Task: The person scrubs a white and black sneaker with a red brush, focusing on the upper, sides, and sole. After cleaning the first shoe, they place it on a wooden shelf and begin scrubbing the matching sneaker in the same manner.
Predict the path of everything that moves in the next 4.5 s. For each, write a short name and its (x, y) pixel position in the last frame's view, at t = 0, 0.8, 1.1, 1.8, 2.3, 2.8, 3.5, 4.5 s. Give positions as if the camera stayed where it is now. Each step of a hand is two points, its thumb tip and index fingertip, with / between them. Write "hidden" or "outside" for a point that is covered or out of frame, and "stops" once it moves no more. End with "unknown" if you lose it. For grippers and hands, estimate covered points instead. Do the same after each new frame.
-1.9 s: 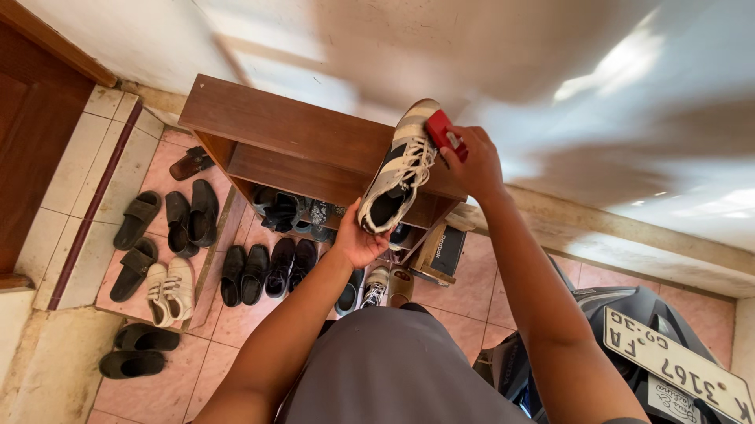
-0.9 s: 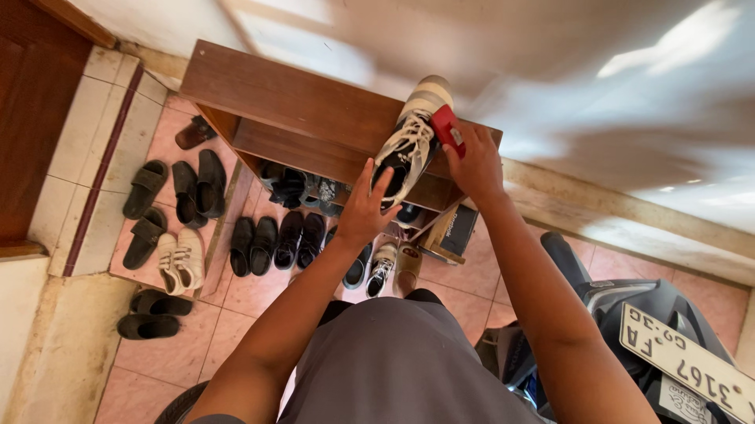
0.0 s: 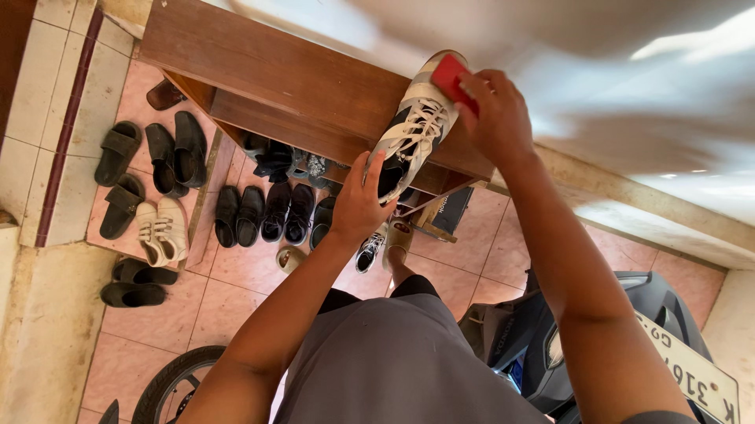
red shoe brush: (457, 85) (419, 144) (418, 130) (407, 142) (512, 147) (500, 168) (483, 231) (334, 275)
white and black sneaker: (418, 127) (402, 130) (400, 134) (398, 134) (461, 137) (511, 141) (512, 206) (512, 206)
left hand: (396, 200)/(380, 150) (387, 190)/(357, 133) (378, 192)/(351, 132) (377, 190)/(348, 132) (427, 186)/(400, 130) (469, 204)/(448, 151) (424, 235)/(420, 205) (332, 283)/(339, 258)
right hand: (460, 105)/(466, 76) (423, 165)/(424, 140) (420, 150)/(422, 123) (413, 160)/(413, 137) (518, 153)/(513, 136) (511, 172)/(498, 154) (494, 242)/(484, 213) (384, 308)/(397, 293)

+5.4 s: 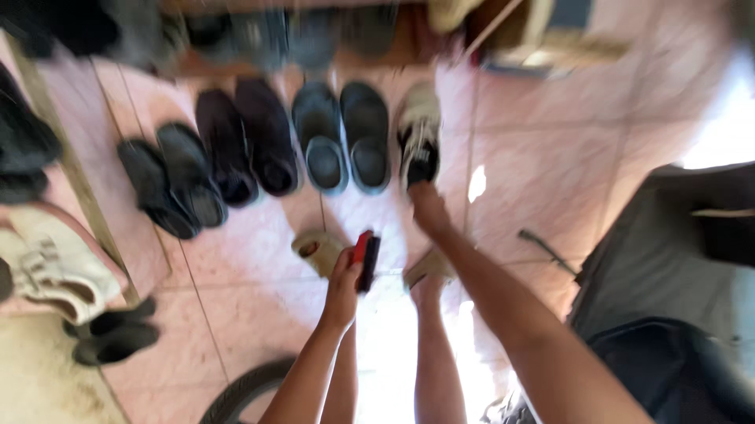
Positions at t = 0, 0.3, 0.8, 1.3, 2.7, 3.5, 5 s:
red shoe brush: (366, 260) (341, 256) (352, 209) (316, 175) (337, 117) (317, 107) (321, 77)
white and black sneaker: (419, 139) (407, 213) (412, 195) (373, 159) (373, 94) (353, 81) (350, 98)
left hand: (362, 261)/(363, 247) (360, 266)/(355, 262) (382, 232)/(397, 187) (342, 195)/(372, 155) (358, 122)/(357, 121) (316, 106)/(310, 97) (320, 92)/(321, 69)
right hand: (421, 201)/(412, 192) (412, 286)/(409, 280) (479, 323)/(457, 303) (444, 286)/(429, 262) (385, 156)/(395, 143) (370, 117)/(383, 93) (374, 168)/(377, 150)

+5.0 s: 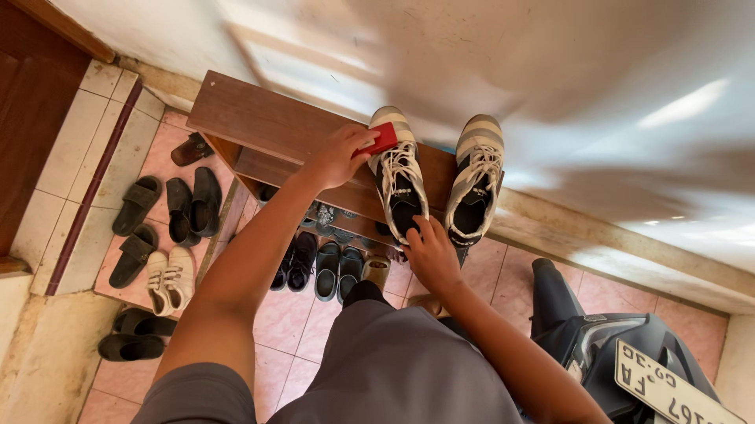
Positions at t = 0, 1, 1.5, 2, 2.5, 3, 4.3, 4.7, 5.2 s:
red shoe brush: (374, 140) (417, 134) (396, 109) (377, 153) (387, 157) (385, 150) (367, 167) (374, 169) (376, 188)
left hand: (368, 155)/(376, 132) (411, 145)/(424, 129) (388, 122)/(395, 104) (375, 168)/(374, 143) (385, 175)/(383, 149) (385, 166)/(382, 141) (374, 177)/(362, 154) (375, 184)/(369, 160) (373, 203)/(372, 177)
right hand: (403, 246)/(411, 232) (424, 195)/(414, 169) (424, 191)/(416, 170) (420, 186)/(418, 163) (419, 186)/(418, 163) (420, 190)/(418, 167) (417, 183)/(411, 166) (413, 181)/(406, 169) (420, 193)/(417, 177)

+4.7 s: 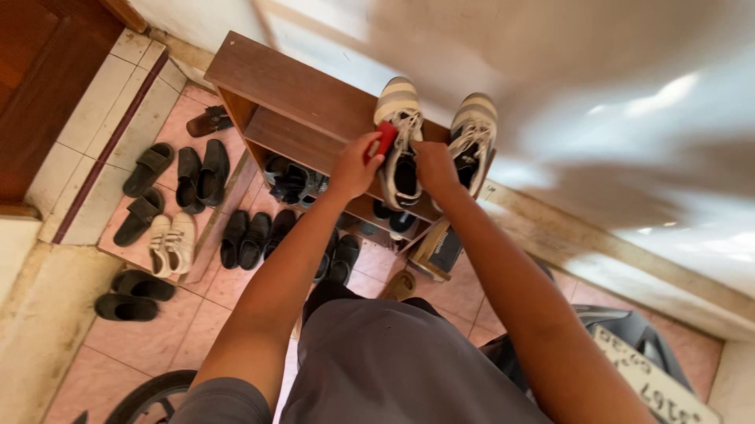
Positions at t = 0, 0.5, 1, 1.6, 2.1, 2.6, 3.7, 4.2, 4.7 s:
red shoe brush: (381, 143) (381, 163) (389, 145) (427, 109) (425, 109) (404, 119) (364, 187) (380, 187) (375, 159)
white and black sneaker: (400, 141) (413, 151) (413, 154) (416, 155) (412, 156) (408, 155) (401, 169) stops
left hand: (380, 157)/(377, 133) (377, 176)/(379, 153) (386, 158)/(386, 134) (418, 123)/(425, 102) (416, 123)/(425, 107) (396, 136)/(399, 112) (362, 199)/(366, 172) (372, 200)/(380, 175) (371, 173)/(377, 148)
right hand: (416, 160)/(411, 149) (422, 172)/(420, 157) (421, 179)/(424, 161) (421, 179)/(424, 161) (417, 177)/(420, 160) (416, 175)/(420, 157) (383, 232)/(385, 223) (393, 236)/(398, 226) (381, 233)/(387, 222)

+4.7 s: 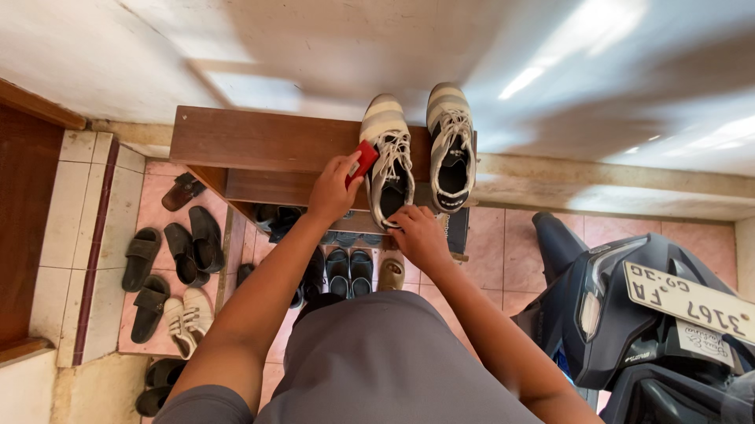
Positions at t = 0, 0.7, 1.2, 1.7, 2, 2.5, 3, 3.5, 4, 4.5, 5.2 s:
red shoe brush: (360, 164) (364, 123) (378, 107) (384, 95) (376, 93) (347, 92) (347, 139) (351, 148) (370, 169) (360, 95) (372, 137)
white and black sneaker: (388, 160) (386, 160) (381, 160) (382, 157) (373, 158) (374, 150) (379, 147) (370, 144) (383, 140) (387, 146) (393, 139)
left hand: (361, 178)/(358, 152) (362, 139)/(359, 118) (375, 119)/(381, 102) (382, 109)/(391, 97) (368, 101)/(374, 97) (345, 113)/(340, 91) (353, 153)/(343, 131) (356, 162)/(346, 140) (370, 186)/(369, 163) (354, 111)/(359, 92) (372, 157)/(371, 135)
right hand: (390, 232)/(392, 219) (400, 186)/(405, 160) (397, 178)/(396, 154) (394, 173)/(397, 156) (392, 174)/(389, 160) (394, 169)/(393, 155) (399, 164)/(397, 149) (376, 169)/(392, 139) (395, 196)/(402, 184) stops

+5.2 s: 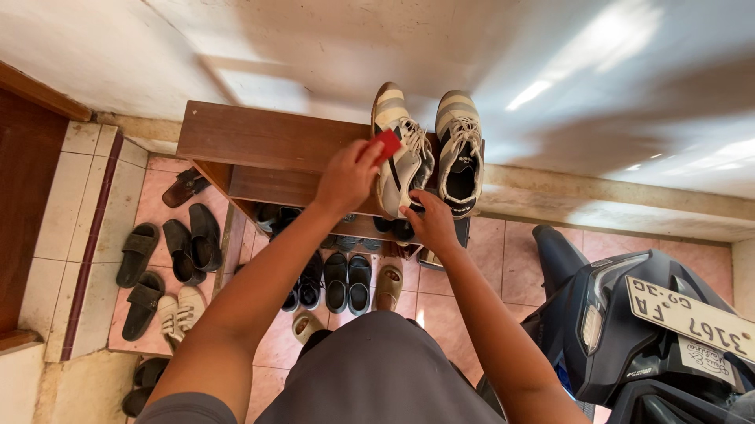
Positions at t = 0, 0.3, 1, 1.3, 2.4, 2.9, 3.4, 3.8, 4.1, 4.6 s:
red shoe brush: (380, 148) (393, 137) (372, 181) (376, 186) (391, 134) (384, 84) (374, 92) (373, 136) (377, 162) (376, 162)
white and black sneaker: (401, 151) (403, 153) (408, 150) (409, 148) (396, 153) (394, 156) (387, 160) (394, 149) stops
left hand: (379, 168)/(379, 146) (391, 157)/(394, 135) (377, 203)/(376, 177) (378, 208)/(378, 184) (380, 148)/(382, 124) (378, 101)/(383, 89) (364, 105)/(362, 86) (365, 148)/(360, 122) (374, 182)/(370, 158) (376, 182)/(372, 159)
right hand: (402, 208)/(412, 194) (402, 210)/(412, 195) (407, 207)/(418, 194) (408, 206)/(418, 192) (400, 218)/(401, 196) (398, 217)/(397, 197) (399, 216)/(396, 198) (407, 213)/(407, 190) (408, 213)/(408, 191) (411, 215)/(415, 194)

